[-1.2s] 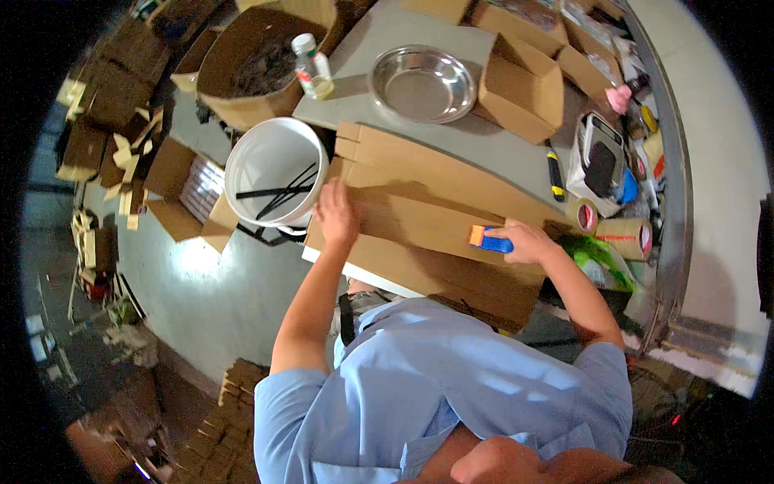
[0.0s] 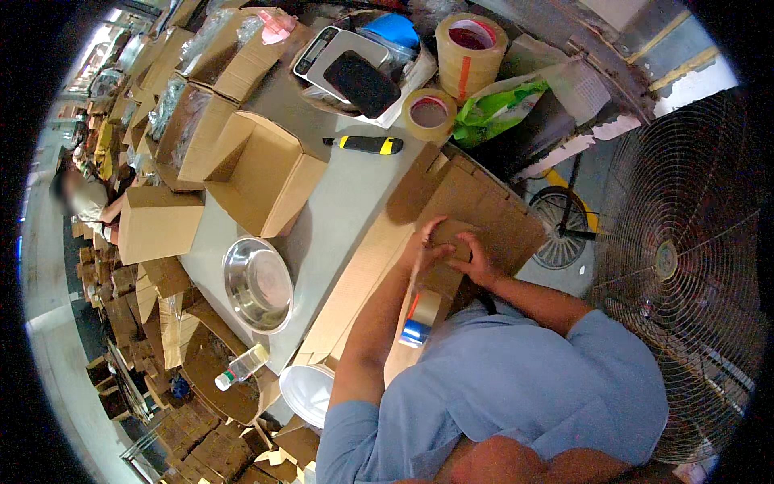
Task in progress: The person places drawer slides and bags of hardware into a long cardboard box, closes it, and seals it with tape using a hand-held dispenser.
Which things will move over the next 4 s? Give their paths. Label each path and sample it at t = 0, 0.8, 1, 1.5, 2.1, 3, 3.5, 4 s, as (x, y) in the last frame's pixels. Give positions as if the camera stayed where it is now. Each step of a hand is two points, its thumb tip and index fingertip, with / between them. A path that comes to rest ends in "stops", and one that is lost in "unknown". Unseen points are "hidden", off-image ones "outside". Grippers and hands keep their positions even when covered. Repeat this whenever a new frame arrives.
long cardboard box: (423, 312) (425, 312) (423, 315) (429, 312) (423, 320) (412, 335) (431, 439) outside
blue and orange tape dispenser: (417, 324) (417, 324) (416, 328) (472, 206) (465, 224) (484, 225) hidden hidden
left hand: (453, 250)/(447, 219) (446, 244)/(440, 243) (448, 243)/(442, 247) (443, 236)/(442, 243) (476, 256)/(457, 236) (382, 402)/(384, 392) outside/(437, 480) outside
right hand: (449, 265)/(457, 234) (446, 266)/(445, 253) (425, 327)/(410, 314) (473, 207)/(475, 189) (459, 236)/(472, 216) (418, 229)/(420, 220) (411, 355)/(396, 342) outside

